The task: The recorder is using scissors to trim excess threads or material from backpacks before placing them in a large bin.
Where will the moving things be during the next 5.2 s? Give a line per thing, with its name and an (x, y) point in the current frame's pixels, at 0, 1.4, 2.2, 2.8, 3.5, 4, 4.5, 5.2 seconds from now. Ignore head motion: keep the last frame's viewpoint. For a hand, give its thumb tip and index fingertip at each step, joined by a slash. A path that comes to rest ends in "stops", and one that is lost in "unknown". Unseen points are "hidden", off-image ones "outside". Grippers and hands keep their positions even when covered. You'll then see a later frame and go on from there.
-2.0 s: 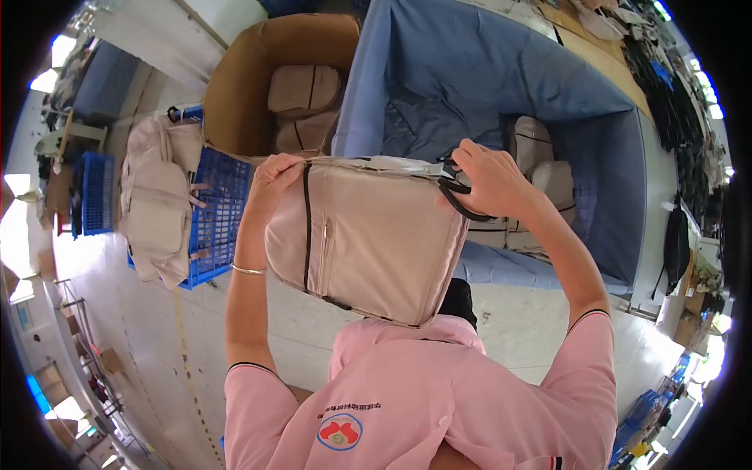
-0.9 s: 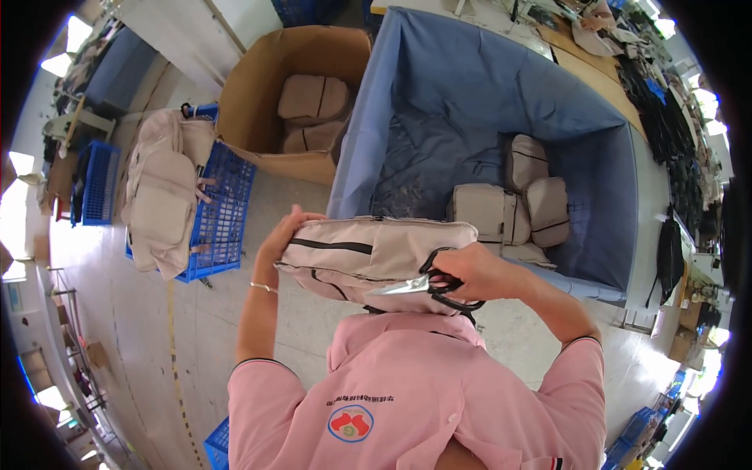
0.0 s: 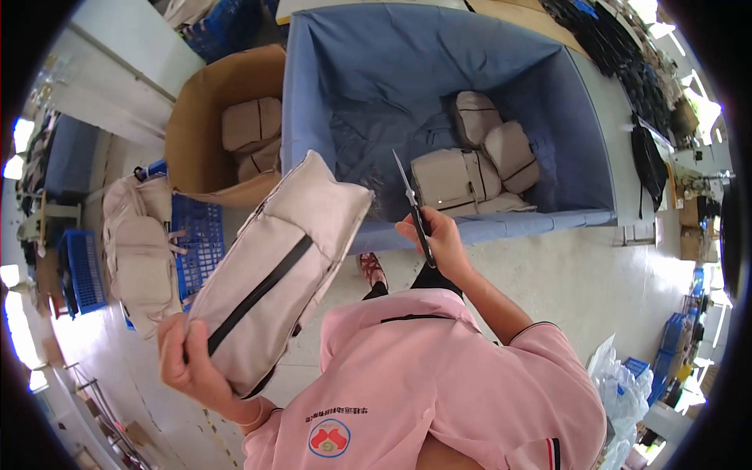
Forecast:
black-handled scissors: (414, 206) (378, 207) (374, 207) (378, 193) (449, 199) (516, 221) (581, 196) (580, 193)
beige backpack panel with black zipper: (276, 270) (305, 189) (306, 189) (300, 187) (231, 166) (217, 131) hidden hidden
left hand: (186, 323)/(179, 317) (376, 253)/(373, 253) (373, 255)/(372, 255) (340, 260)/(333, 251) (174, 208)/(186, 200) (208, 183)/(207, 188) (482, 177)/(478, 178) (505, 194)/(499, 192)
right hand: (401, 227)/(410, 227) (365, 228)/(394, 221) (365, 224)/(390, 224) (366, 208)/(389, 214) (443, 207)/(441, 215) (507, 224)/(509, 235) (577, 204)/(585, 207) (580, 202)/(586, 199)

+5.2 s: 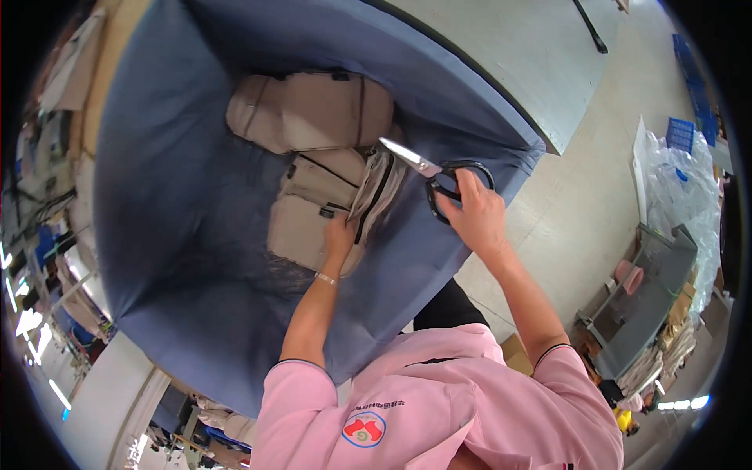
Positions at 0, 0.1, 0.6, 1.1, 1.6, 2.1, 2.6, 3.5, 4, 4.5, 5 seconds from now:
black-handled scissors: (435, 173) (443, 167) (316, 280) (263, 394) (262, 398) (259, 404) (237, 394) (207, 394) (225, 400) (221, 426) (225, 429)
beige backpack panel with black zipper: (376, 190) (358, 207) (211, 445) (264, 406) (267, 413) (268, 416) (270, 413) (266, 402) (274, 422) (268, 434) (259, 438)
left hand: (355, 218)/(348, 220) (332, 242)/(324, 246) outside (319, 420)/(311, 418) (325, 432)/(313, 432) (327, 432)/(315, 434) (327, 433)/(316, 433) (322, 428)/(315, 426) (218, 406)/(209, 402) (220, 417)/(219, 415) (218, 435)/(218, 430)
right hand: (443, 195)/(455, 175) (446, 191)/(460, 173) (326, 294)/(322, 295) (275, 403)/(277, 395) (274, 411)/(269, 393) (270, 415)/(270, 399) (248, 405)/(249, 390) (220, 398)/(216, 394) (235, 402)/(233, 399) (234, 426)/(229, 426) (237, 435)/(237, 427)

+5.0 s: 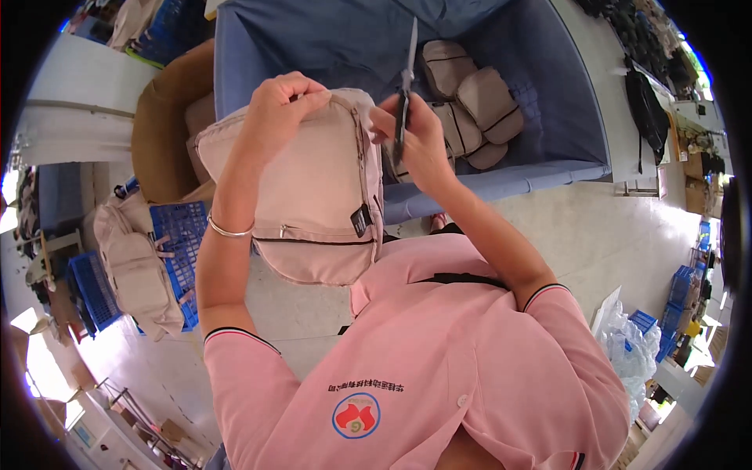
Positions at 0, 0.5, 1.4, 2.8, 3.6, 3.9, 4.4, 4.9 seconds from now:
black-handled scissors: (405, 88) (378, 155) (376, 166) (488, 167) (378, 136) (383, 138) (403, 150) (366, 114)
beige backpack panel with black zipper: (308, 188) (308, 182) (327, 176) (350, 169) (333, 213) (326, 219) (330, 225) (312, 234)
left hand: (324, 97)/(321, 99) (310, 99)/(310, 101) (335, 190)/(318, 177) (336, 168)/(332, 166) (350, 307)/(352, 288) (344, 307)/(332, 300) (286, 308)/(285, 305) (268, 312)/(269, 308)
right hand: (372, 117)/(381, 114) (355, 191)/(388, 167) (368, 182)/(384, 180) (471, 174)/(492, 177) (370, 154)/(373, 150) (371, 156)/(376, 149) (390, 179)/(393, 174) (353, 138)/(355, 136)

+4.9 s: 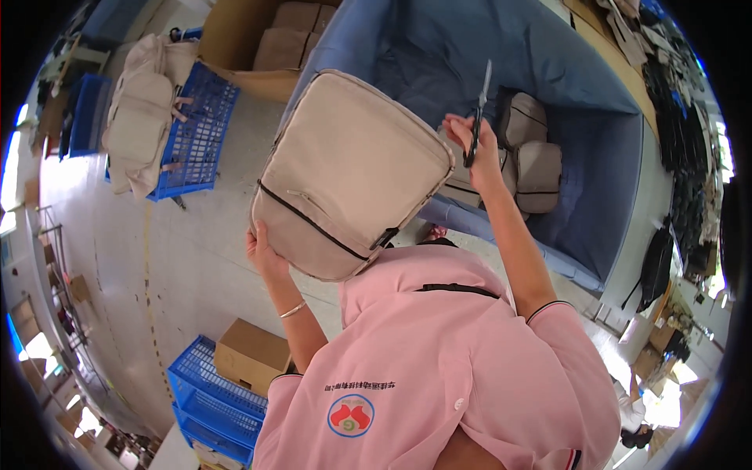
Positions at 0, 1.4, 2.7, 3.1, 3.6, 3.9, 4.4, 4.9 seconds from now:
black-handled scissors: (479, 112) (475, 159) (462, 144) (453, 140) (451, 143) (447, 145) (457, 142) (480, 142)
beige backpack panel with black zipper: (348, 176) (341, 167) (359, 167) (365, 164) (365, 163) (363, 164) (354, 159) (287, 73)
left hand: (259, 222)/(261, 219) (231, 113)/(233, 108) (268, 81)/(269, 73) (293, 67)/(296, 60) (296, 69)/(298, 63) (298, 68)/(301, 64) (309, 201)/(311, 200) (219, 101)/(230, 97)
right hand: (456, 121)/(455, 121) (459, 186)/(484, 166) (451, 173)/(479, 153) (446, 164)/(476, 146) (440, 168)/(472, 158) (438, 166)/(466, 160) (444, 156)/(462, 165) (475, 144)/(461, 162)

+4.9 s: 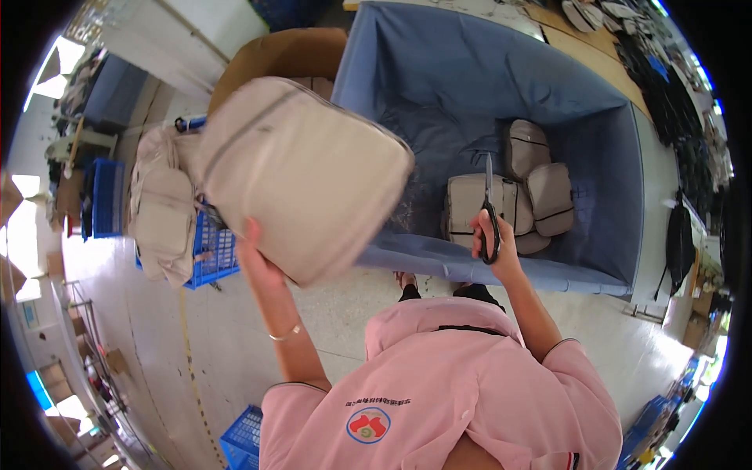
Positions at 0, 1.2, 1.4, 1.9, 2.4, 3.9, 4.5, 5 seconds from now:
black-handled scissors: (488, 208) (603, 266) (601, 266) (600, 266) (613, 250) (477, 237) (469, 235) (471, 243)
beige backpack panel with black zipper: (303, 179) hidden hidden hidden hidden (309, 94) stops
beige backpack panel with black zipper: (550, 199) (550, 199) (550, 199) (552, 194) (589, 182) (405, 240) (403, 239) (399, 238)
left hand: (250, 219)/(256, 208) (530, 212)/(526, 213) (523, 210)/(516, 210) (544, 191)/(541, 192) (575, 170)/(572, 161) (361, 267)/(349, 261) unknown
right hand: (483, 213)/(474, 229) (600, 275)/(607, 273) (600, 274)/(608, 271) (599, 273)/(606, 269) (606, 251)/(610, 256) (465, 255)/(488, 253) (462, 253)/(483, 255) (458, 257)/(478, 265)

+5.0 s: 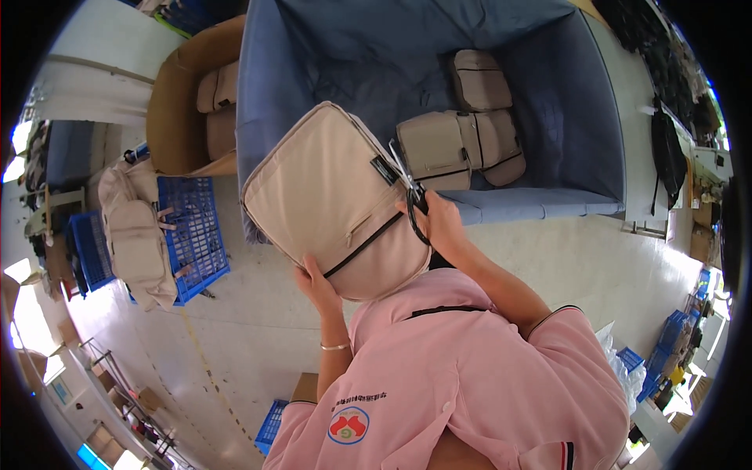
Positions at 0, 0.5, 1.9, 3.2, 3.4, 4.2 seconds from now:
black-handled scissors: (412, 188) (450, 210) (471, 174) (456, 175) (473, 165) (533, 186)
beige backpack panel with black zipper: (337, 202) (340, 242) (426, 241) (399, 234) (368, 238) (193, 101)
left hand: (310, 255)/(306, 249) (267, 280)/(279, 276) (375, 131)/(371, 135) (378, 139)/(374, 141) (338, 148)/(335, 149) (167, 150)/(167, 148)
right hand: (400, 207)/(428, 211) (437, 219)/(444, 226) (474, 200)/(497, 177) (457, 198)/(477, 179) (460, 193)/(483, 179) (520, 191)/(535, 209)

